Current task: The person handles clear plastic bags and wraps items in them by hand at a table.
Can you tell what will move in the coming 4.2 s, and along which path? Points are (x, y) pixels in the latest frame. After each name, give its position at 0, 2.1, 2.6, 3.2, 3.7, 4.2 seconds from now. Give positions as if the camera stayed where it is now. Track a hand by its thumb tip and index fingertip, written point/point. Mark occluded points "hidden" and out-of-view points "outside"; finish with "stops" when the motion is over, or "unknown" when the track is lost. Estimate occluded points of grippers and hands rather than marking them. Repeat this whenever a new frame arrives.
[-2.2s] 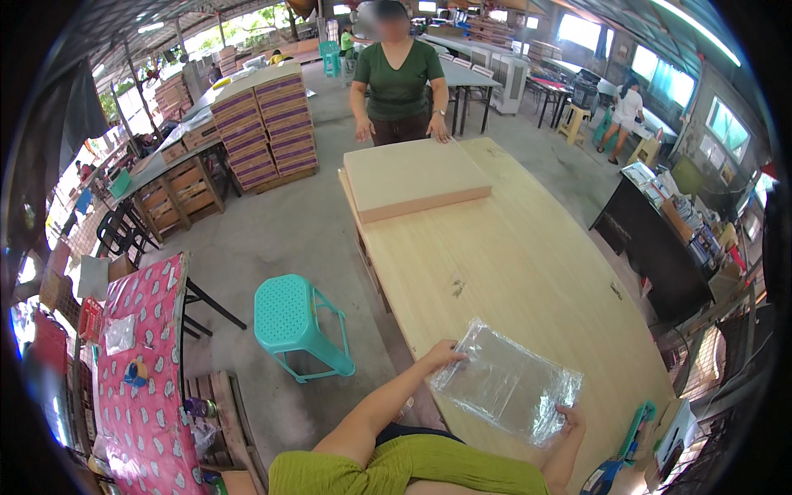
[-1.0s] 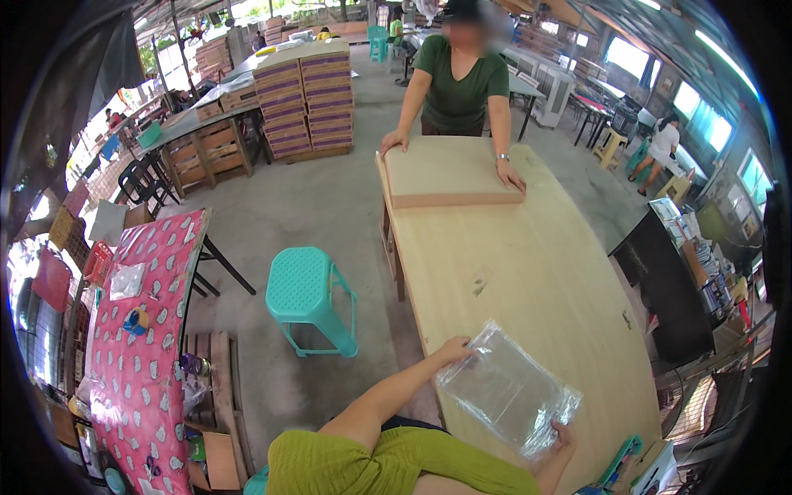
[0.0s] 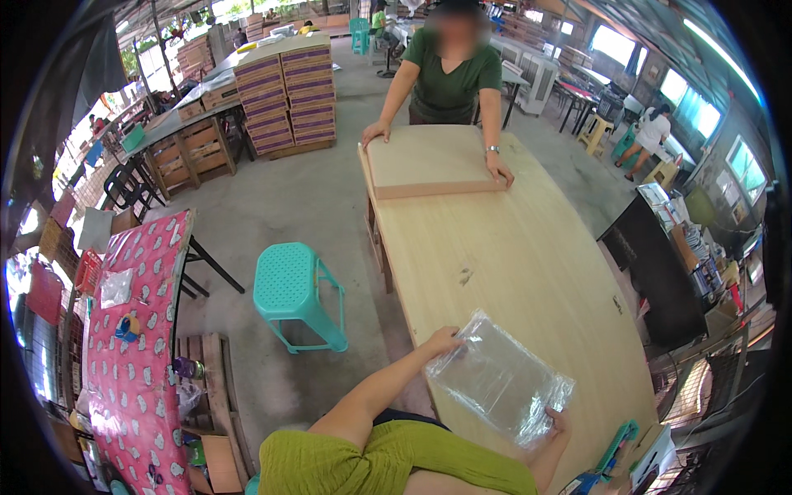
flat clear plastic bag: (500, 377) (501, 380) (499, 379) (507, 390) stops
left hand: (466, 342)/(460, 338) (468, 344)/(462, 338) (451, 335)/(447, 332) (467, 334)/(469, 330) (482, 337)/(487, 330) (481, 334)/(489, 322)
right hand: (545, 410)/(553, 397) (545, 413)/(550, 402) (541, 404)/(548, 399) (544, 420)/(545, 418) (528, 478)/(537, 479) outside

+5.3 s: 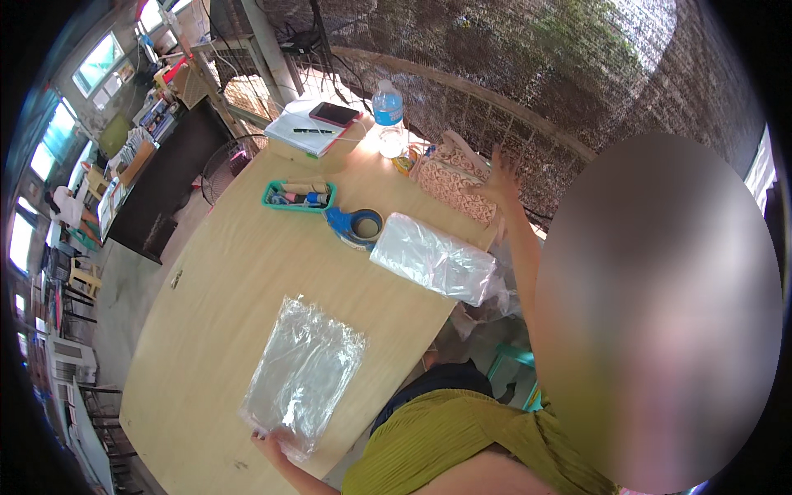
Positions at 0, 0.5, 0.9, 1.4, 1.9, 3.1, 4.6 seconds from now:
flat clear plastic bag: (303, 375) (304, 384) (312, 364) (309, 355) (314, 349) (277, 344) (291, 371)
pink patterned handbag: (455, 181) (441, 206) (444, 199) (447, 191) stops
left hand: (271, 435)/(255, 430) (275, 437)/(258, 433) (273, 421)/(265, 423) (268, 414)/(264, 420) (274, 412)/(268, 413) (231, 435)/(224, 429) (250, 424)/(224, 434)
right hand: (469, 188)/(491, 154) (455, 239)/(463, 214) (433, 199)/(437, 180) (327, 287)/(329, 271) (329, 308)/(325, 280) (297, 280)/(291, 274) (509, 351)/(506, 344)

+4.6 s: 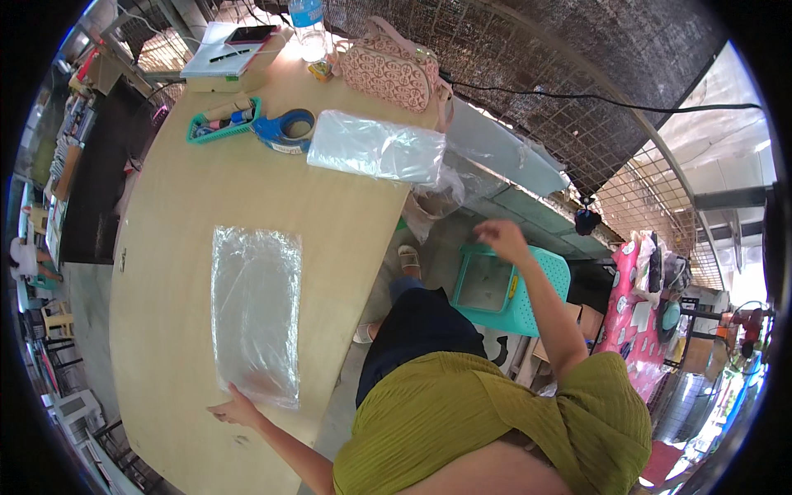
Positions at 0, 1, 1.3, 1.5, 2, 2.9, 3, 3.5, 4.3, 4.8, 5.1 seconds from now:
flat clear plastic bag: (256, 314) (284, 312) stops
large clear plastic bag with scraps: (432, 204) (448, 204) (452, 204) (471, 204) (484, 181) (468, 215) (482, 208) (471, 221) (458, 222) (463, 210) (456, 216)
left hand: (229, 386)/(209, 408) (445, 224)/(428, 214) (441, 224)/(431, 216) (461, 218)/(443, 204) (483, 222)/(458, 202) (434, 288)/(430, 302) (433, 281)/(426, 295) (425, 277)/(426, 280) (424, 288)/(423, 288) (430, 280)/(428, 285) (416, 279)/(416, 285)
right hand: (479, 235)/(475, 228) (439, 209)/(431, 215) (454, 203)/(444, 208) (460, 201)/(449, 205) (433, 204)/(424, 209) (428, 234)/(424, 240) (419, 248)/(415, 253) (449, 237)/(446, 243) (466, 194)/(463, 203) (456, 214)/(454, 220) (466, 187)/(462, 195)

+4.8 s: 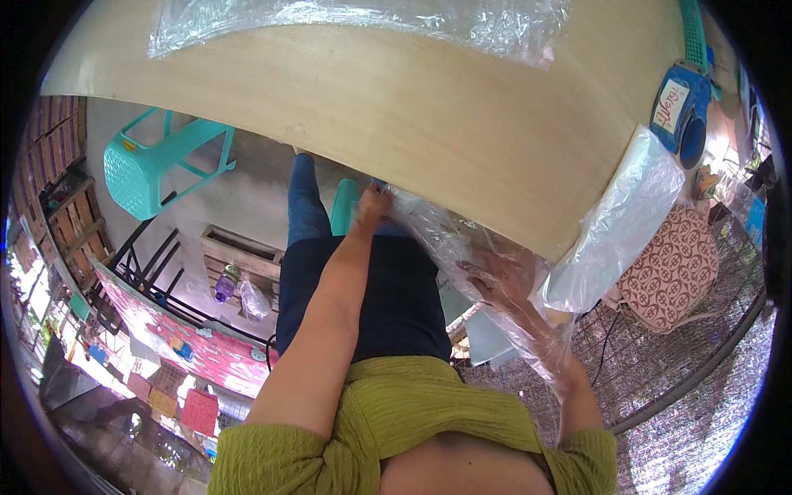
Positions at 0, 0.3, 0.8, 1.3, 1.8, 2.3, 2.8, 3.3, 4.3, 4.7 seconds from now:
folded stack of plastic bags: (616, 223) (616, 223) (616, 223) (616, 223) (616, 223) (616, 223) (616, 223) (627, 223) (635, 260) (632, 272)
crinkled clear plastic bag: hidden hidden (497, 282) (498, 266) (517, 283) (552, 297) (555, 308) (557, 308) hidden hidden
large clear plastic bag with scraps: (476, 266) (472, 258) (434, 232) (485, 242) stops
left hand: (387, 189)/(380, 184) (391, 174)/(382, 169) (373, 154)/(367, 144) (456, 227)/(454, 194) (496, 258)/(501, 245) (501, 299)/(525, 289) (540, 358)/(580, 342) (600, 311)/(610, 293) unknown
right hand: (482, 280)/(469, 260) (512, 302)/(498, 280) (510, 299)/(514, 268) (494, 269)/(516, 246) (517, 300)/(535, 290) (542, 333)/(553, 323) (544, 349)/(550, 330) (549, 358)/(557, 335) (608, 279)/(649, 242) (712, 54)/(685, 32)

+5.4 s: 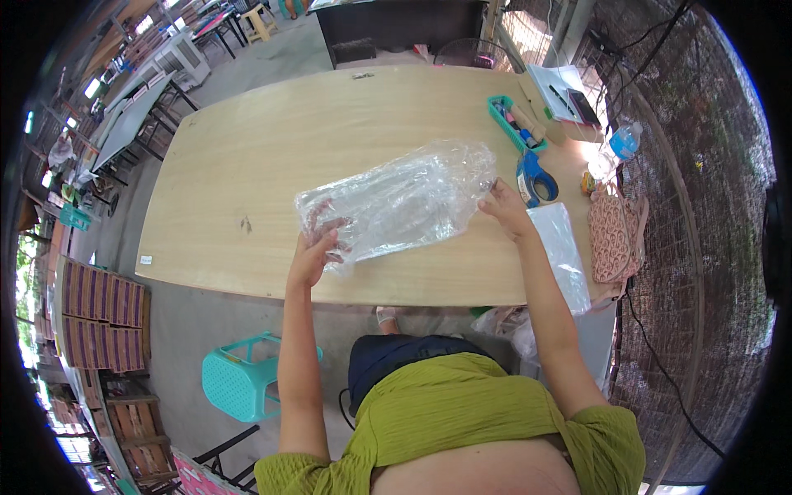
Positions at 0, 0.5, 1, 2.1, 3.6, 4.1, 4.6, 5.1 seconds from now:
crinkled clear plastic bag: (406, 198) (392, 240) (415, 274) (443, 224) (581, 388) (542, 365) (506, 344) (476, 325)
large clear plastic bag with scraps: (507, 327) (507, 327) (507, 327) (507, 327) (532, 349) (516, 350) (520, 350) (514, 332)
left hand: (331, 228)/(323, 204) (312, 270)/(305, 239) (333, 335)/(330, 310) (370, 127)/(376, 124) (532, 369)/(543, 352) (510, 361)/(514, 330) (530, 372)/(532, 340) (540, 363)/(535, 333)
right hand: (481, 195)/(482, 185) (496, 225)/(498, 211) (498, 219)/(499, 224) (493, 220)/(490, 216) (570, 385)/(576, 372) (521, 338)/(521, 323) (517, 353)/(515, 338) (503, 339)/(499, 321)

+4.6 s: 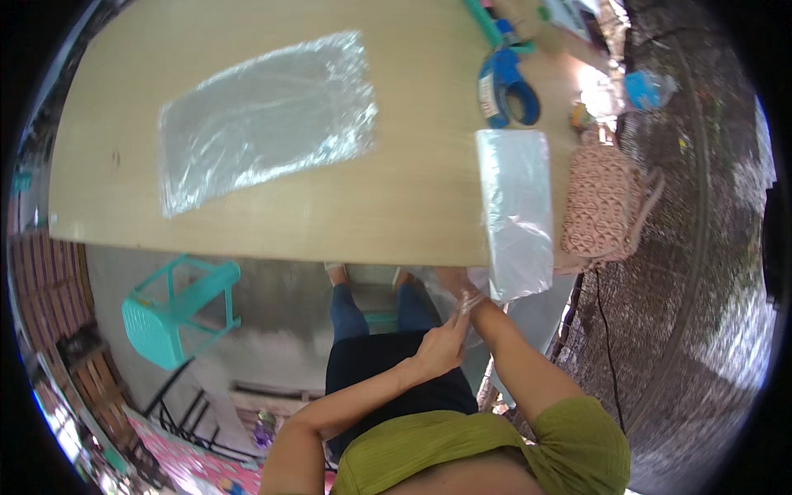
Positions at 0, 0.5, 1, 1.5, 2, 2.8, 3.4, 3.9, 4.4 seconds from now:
crinkled clear plastic bag: (433, 296) (398, 261) (422, 265) (434, 274) (411, 275) (396, 308) (406, 306) (402, 313) (414, 313)
large clear plastic bag with scraps: (452, 295) (438, 277) (459, 286) (468, 298) (466, 295) (450, 297) (459, 294) (459, 299) (462, 301)
left hand: (459, 346)/(467, 306) (473, 335)/(471, 295) (497, 353)/(489, 303) (389, 287)/(384, 286) (389, 292)/(396, 291) (376, 300)/(385, 304) (398, 294)/(406, 301) (381, 282)/(388, 288) (390, 279)/(389, 275)
right hand: (448, 304)/(446, 283) (431, 283)/(429, 260) (427, 268)/(431, 260) (434, 308)/(423, 283) (430, 309)/(420, 283) (428, 336)/(410, 307) (419, 299)/(411, 287) (426, 314)/(423, 307) (461, 321)/(454, 311)

